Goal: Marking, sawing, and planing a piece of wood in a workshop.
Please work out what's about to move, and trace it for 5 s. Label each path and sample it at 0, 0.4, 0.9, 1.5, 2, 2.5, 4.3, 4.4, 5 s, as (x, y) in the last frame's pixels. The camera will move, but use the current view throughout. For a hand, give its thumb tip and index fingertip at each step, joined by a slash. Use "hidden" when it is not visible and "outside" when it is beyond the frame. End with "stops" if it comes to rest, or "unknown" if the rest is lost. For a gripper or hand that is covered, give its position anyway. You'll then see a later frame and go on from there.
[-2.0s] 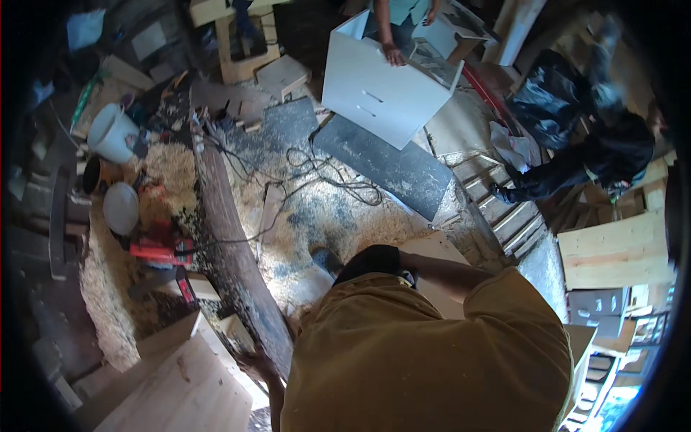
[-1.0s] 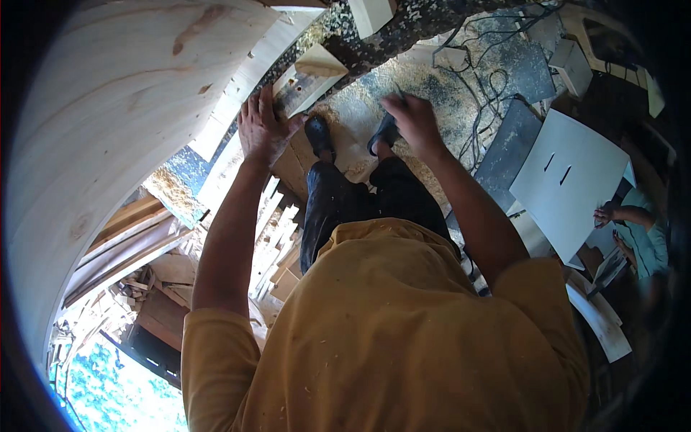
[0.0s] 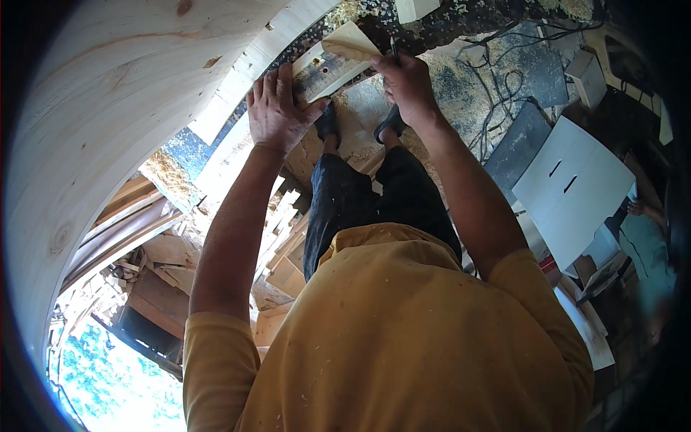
knotty mitred wooden board: (242, 140) (245, 139) (245, 141) (245, 142) (241, 141) (242, 144) (213, 185) (212, 185) (168, 191)
dark marking pen: (394, 50) (396, 48) (359, 44) (337, 40) (358, 38) (386, 45) (461, 184) (462, 181) (451, 182)
left hand: (326, 103)/(290, 63) (344, 91)/(307, 47) (344, 92)/(307, 50) (346, 92)/(308, 48) (342, 90)/(307, 49) (342, 90)/(305, 50) (292, 122)/(273, 85) (291, 123)/(272, 87) (195, 160)/(171, 143)
right hand: (373, 59)/(382, 69) (376, 59)/(383, 68) (369, 44)/(374, 42) (344, 42)/(351, 36) (370, 40)/(376, 39) (392, 46)/(393, 44) (463, 192)/(460, 186) (465, 189)/(462, 182) (449, 189)/(448, 182)

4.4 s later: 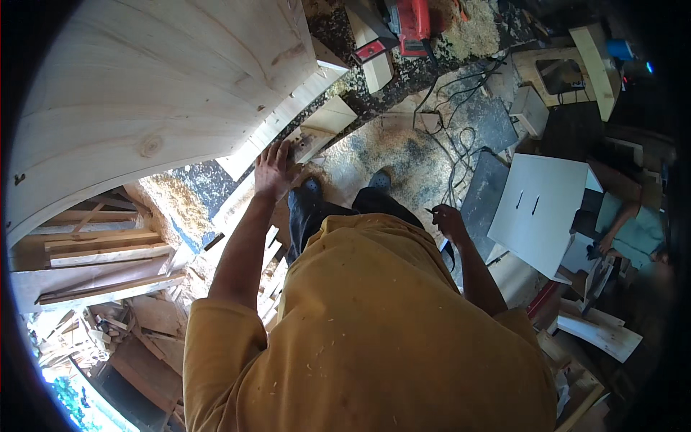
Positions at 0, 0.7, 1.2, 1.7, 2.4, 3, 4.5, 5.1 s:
pale wooden plank with one mitred end: (330, 117) (330, 117) (286, 150) (301, 145) (270, 150) (251, 163) (200, 138) (202, 116)
knotty mitred wooden board: (247, 191) (199, 205) (174, 225) stops
left hand: (298, 169)/(287, 140) (215, 199)/(199, 177) (260, 183)/(247, 163) (291, 172)/(277, 142) (265, 177)/(248, 152) (252, 185)/(233, 164) (180, 156)/(176, 150) (184, 120)/(187, 111)
right hand: (436, 217)/(432, 213) (424, 224)/(422, 219) (394, 279)/(395, 279) (408, 282)/(404, 282) (434, 253)/(430, 252) (438, 235)/(438, 231) (264, 185)/(273, 175) (243, 166)/(256, 157)

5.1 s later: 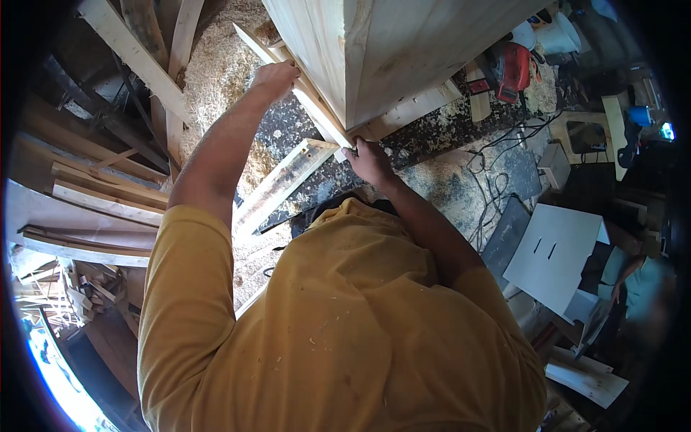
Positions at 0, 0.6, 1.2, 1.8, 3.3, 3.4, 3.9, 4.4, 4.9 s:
left hand: (290, 83)/(295, 77) (299, 95)/(306, 82) (321, 104)/(308, 104) (327, 104)/(308, 103) (320, 89)/(308, 84) (327, 95)/(313, 89) (326, 98)/(304, 88) stops

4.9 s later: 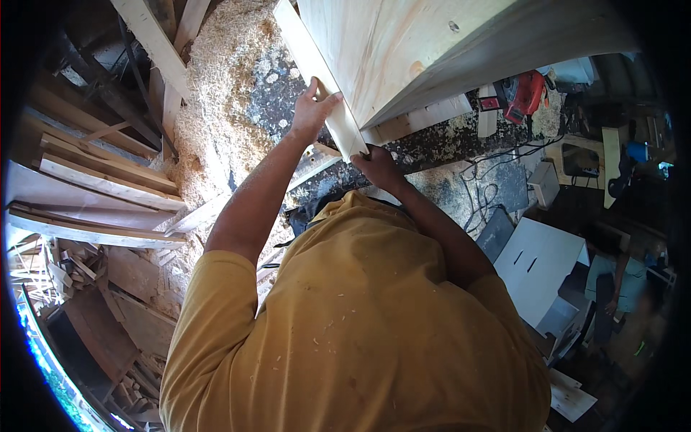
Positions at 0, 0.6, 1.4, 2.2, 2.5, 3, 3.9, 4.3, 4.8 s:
pale wooden plank with one mitred end: (321, 82) (322, 83) (332, 141) (331, 145) (340, 144) (334, 132) (468, 199) (547, 246) (516, 243)
dark marking pen: hidden (378, 154) (363, 136) (356, 132) (371, 136) (400, 176) hidden hidden hidden
left hand: (340, 97)/(316, 82) (341, 98)/(316, 84) (321, 99)/(313, 86) (313, 101)/(308, 90) (316, 92)/(319, 84) (327, 103)/(319, 96) (438, 187)/(443, 181) (517, 246)/(530, 225) (519, 242)/(514, 233)
right hand: (354, 158)/(358, 160) (378, 159)/(378, 156) (365, 138)/(367, 137) (363, 134)/(362, 133) (375, 137)/(373, 140) (395, 187)/(395, 180) (500, 216)/(508, 209) (565, 264)/(566, 264) (537, 285)/(529, 284)

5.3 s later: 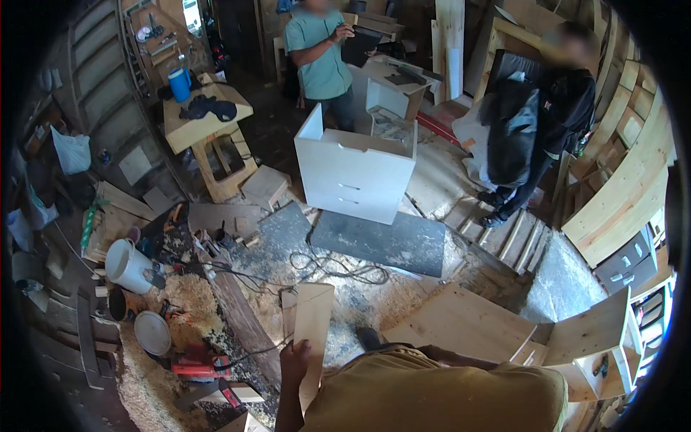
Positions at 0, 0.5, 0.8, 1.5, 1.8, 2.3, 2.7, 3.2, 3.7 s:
pale wooden plank with one mitred end: (311, 346) (314, 338) (318, 330) (254, 317) (257, 287) (271, 244) (317, 284) (311, 234) (300, 242)
left hand: (308, 343)/(306, 341) (314, 340)/(310, 338) (319, 327)/(315, 327) (264, 314)/(252, 302) (270, 286)/(262, 270) (279, 249)/(275, 234) (318, 288)/(313, 282) (327, 236)/(317, 233) (316, 244)/(312, 239)
right hand: (415, 361)/(410, 359) (410, 335)/(406, 330) (413, 333)/(408, 328) (425, 307)/(426, 312) (433, 313)/(432, 314) (436, 335)/(433, 337) (413, 362)/(410, 358) (426, 356)/(421, 359) (421, 345)/(420, 350)

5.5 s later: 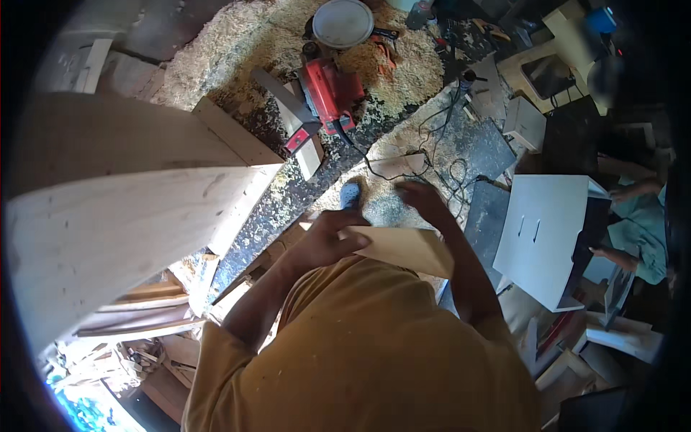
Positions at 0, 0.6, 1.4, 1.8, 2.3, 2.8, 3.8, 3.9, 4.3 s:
pale wooden plank with one mitred end: (373, 244) (267, 217) (301, 200) (468, 233) (533, 214) (568, 247) (542, 297) (544, 299) (539, 303)
try square with red handle: (294, 111) (282, 115) (361, 177) (479, 259) (506, 296) (563, 268) (538, 317) stops
left hand: (367, 244)/(368, 230) (250, 208)/(259, 212) (284, 190)/(290, 183) (477, 229)/(462, 224) (542, 208)/(528, 204) (576, 246)/(570, 240) (553, 303)/(544, 296) stops
right hand: (402, 194)/(397, 188) (295, 129)/(311, 127) (399, 191)/(401, 189) (494, 287)/(494, 282) (494, 323)/(491, 322) (559, 313)/(558, 310) (521, 358)/(522, 355) (524, 354)/(525, 351) (524, 351)/(524, 345)

